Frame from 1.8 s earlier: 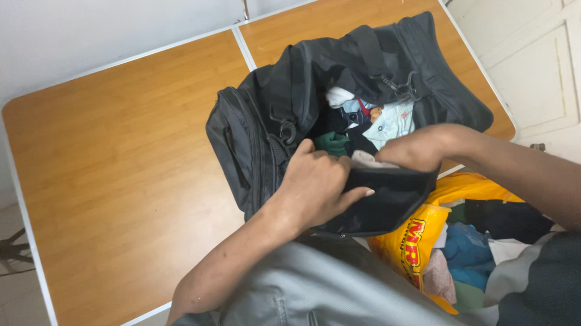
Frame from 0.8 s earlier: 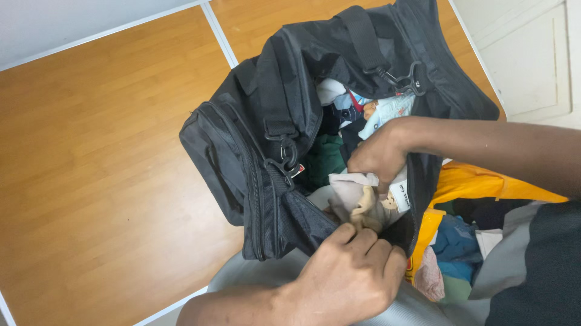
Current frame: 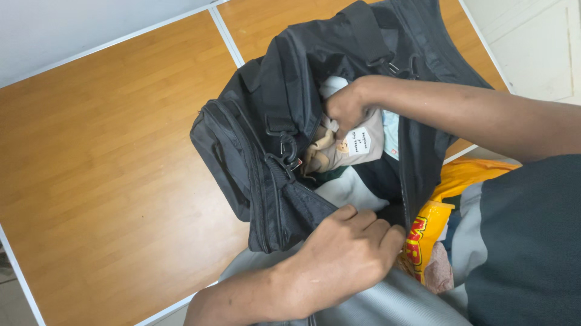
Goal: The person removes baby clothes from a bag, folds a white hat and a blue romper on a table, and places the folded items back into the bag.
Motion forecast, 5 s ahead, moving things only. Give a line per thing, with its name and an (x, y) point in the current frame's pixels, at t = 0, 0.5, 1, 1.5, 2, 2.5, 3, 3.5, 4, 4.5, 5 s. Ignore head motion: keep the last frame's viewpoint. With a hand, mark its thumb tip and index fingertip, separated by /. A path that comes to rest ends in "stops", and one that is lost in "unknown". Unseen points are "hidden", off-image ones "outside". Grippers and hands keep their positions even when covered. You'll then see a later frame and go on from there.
black duffel bag: (338, 122) (335, 125) (334, 136) (332, 129) (344, 123) (398, 94) (418, 74) (398, 85) stops
beige baby garment with bear print: (345, 143) (335, 142) (332, 140) (420, 63) stops
white hat with red BABY lettering: (435, 227) (435, 227) (435, 227) (435, 227) (435, 227) (435, 227) (435, 227) (435, 227) (435, 227) (439, 227) (467, 256)
left hand: (378, 258)/(385, 242) (384, 247)/(389, 230) (233, 247)/(176, 180) (285, 236)/(255, 170) (291, 213)/(271, 159) (328, 182)/(315, 116) (351, 173)/(330, 118) (430, 237)/(404, 226) (455, 268)/(454, 260) (433, 262)/(441, 251) (441, 265)/(493, 229)
right hand: (342, 143)/(349, 125) (336, 152)/(354, 144) (330, 160)/(326, 152) (379, 279)/(325, 221) (394, 191)/(364, 177) (456, 130)/(453, 109) (490, 121)/(481, 114) (507, 182)/(507, 174) (487, 253)/(492, 235) (438, 256)/(439, 225) (468, 267)/(477, 265)

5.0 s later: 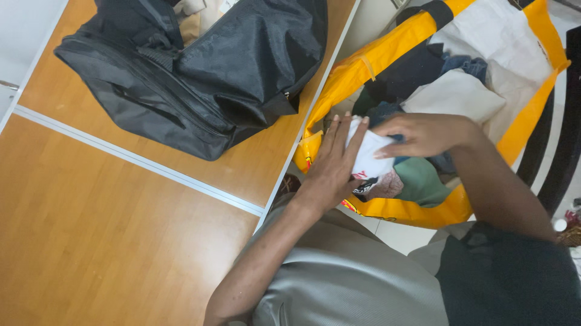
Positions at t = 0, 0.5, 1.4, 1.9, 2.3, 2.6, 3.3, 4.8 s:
white hat with red BABY lettering: (370, 154) (370, 112) (218, 164) (116, 231) (105, 226) (113, 235) (135, 242) (132, 255)
left hand: (355, 179)/(364, 121) (355, 184)/(344, 132) (160, 209)/(150, 189) (119, 264)/(119, 274) (92, 276)/(58, 275) (105, 275)/(69, 277) (154, 281)/(137, 256) (123, 258)/(90, 280)
right hand: (382, 159)/(391, 148) (399, 103)/(379, 82) (273, 129)/(279, 113) (110, 181)/(115, 175) (126, 186)/(109, 182) (137, 202)/(111, 193) (158, 239)/(133, 247) (127, 249)/(113, 229)

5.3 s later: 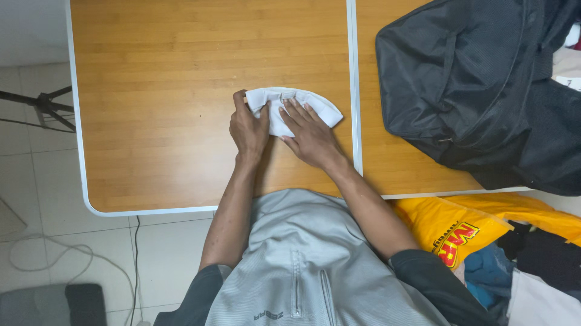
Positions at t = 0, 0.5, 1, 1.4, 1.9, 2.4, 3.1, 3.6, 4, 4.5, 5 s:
white hat with red BABY lettering: (290, 109) (292, 106) (296, 127) (296, 123) (298, 124) (301, 122) (298, 112) (299, 114) (299, 112) (291, 114) (298, 108)
left hand: (267, 104)/(245, 92) (287, 141)/(288, 113) (285, 121)/(284, 108) (283, 122)/(275, 104) (281, 115)/(267, 110) (275, 127)/(272, 113) (302, 144)/(300, 119) (296, 135)/(284, 113) (279, 118)/(278, 103) (263, 120)/(268, 114) (266, 120)/(255, 116)
right hand: (283, 136)/(283, 107) (300, 129)/(294, 117) (303, 113)/(304, 114) (300, 109)/(305, 111) (312, 114)/(316, 103) (320, 101)/(326, 101) (310, 139)/(305, 118) (305, 132)/(319, 108) (315, 110)/(313, 95) (315, 110)/(305, 104) (294, 133)/(290, 121)

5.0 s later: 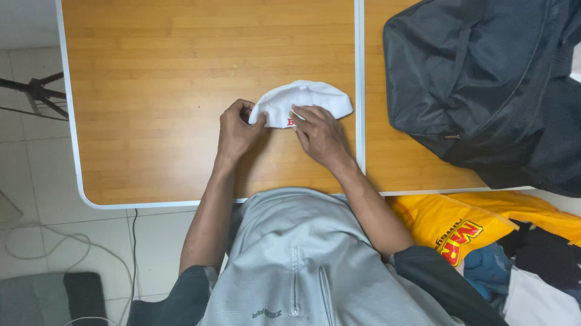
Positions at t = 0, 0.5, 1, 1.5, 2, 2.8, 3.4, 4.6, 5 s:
white hat with red BABY lettering: (300, 102) (301, 102) (304, 94) (310, 88) (309, 88) (317, 89) (318, 90) (316, 93) (312, 95)
left hand: (266, 115)/(255, 111) (265, 110)/(256, 105) (274, 111)/(264, 95) (318, 113)/(316, 96) (314, 109)/(311, 97) (343, 114)/(334, 105) (301, 108)/(298, 94) (321, 119)/(318, 104) (314, 122)/(307, 95)
right hand: (295, 129)/(291, 116) (296, 125)/(298, 103) (301, 117)/(308, 92) (293, 122)/(300, 103) (328, 116)/(332, 102) (348, 103)/(349, 98) (318, 105)/(322, 100) (322, 112)/(321, 103) (319, 113)/(318, 103)

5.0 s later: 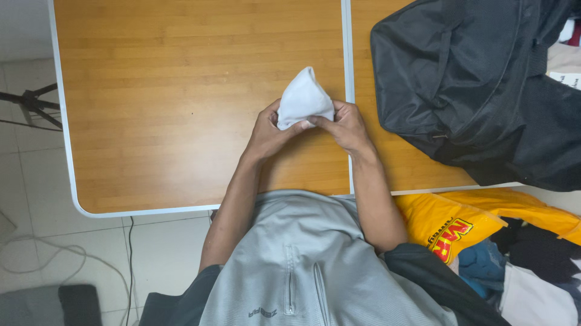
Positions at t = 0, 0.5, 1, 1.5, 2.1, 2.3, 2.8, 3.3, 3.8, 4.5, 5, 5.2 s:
black duffel bag: (499, 89) (499, 89) (499, 89) (499, 89) (499, 89) (499, 89) outside outside (556, 76) (530, 92) (530, 65) (521, 61)
white hat with red BABY lettering: (305, 100) (295, 131) (296, 121) (301, 111) (310, 106) (331, 92) (516, 60) outside (529, 28) (446, 118) (438, 136) (425, 134)
left hand: (307, 125)/(300, 100) (296, 104)/(294, 109) (283, 92)/(286, 101) (300, 103)/(284, 92) (307, 97)/(292, 81) (327, 77)/(313, 61) outside/(448, 8) (496, 66)/(464, 91) (393, 46)/(373, 75) (373, 62)/(353, 91) (431, 183)/(456, 115) (400, 183)/(439, 124)
right hand: (312, 117)/(311, 108) (307, 145)/(302, 136) (311, 126)/(305, 116) (316, 106)/(312, 101) (319, 108)/(318, 89) (335, 93)/(339, 76) (521, 60)/(547, 35) outside (559, 19)/outside (435, 127)/(413, 113) (432, 142)/(425, 136) (425, 145)/(416, 139)

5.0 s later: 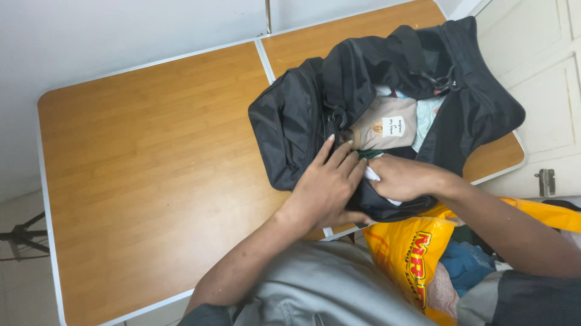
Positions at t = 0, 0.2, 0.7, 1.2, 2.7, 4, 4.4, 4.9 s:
black duffel bag: (386, 120) (388, 117) (386, 115) (387, 115) (398, 114) (450, 111) stops
left hand: (368, 215)/(361, 160) (351, 222)/(359, 168) (356, 201)/(362, 182) (360, 196)/(358, 185) (328, 199)/(324, 163) (447, 251)/(426, 229) (470, 293)/(478, 289) (432, 261)/(440, 249)
right hand: (370, 182)/(366, 178) (367, 185)/(360, 182) (349, 195)/(342, 193) (351, 195)/(343, 189) (331, 195)/(322, 179) (472, 225)/(474, 203) (483, 300)/(488, 267) (469, 278)/(469, 273)

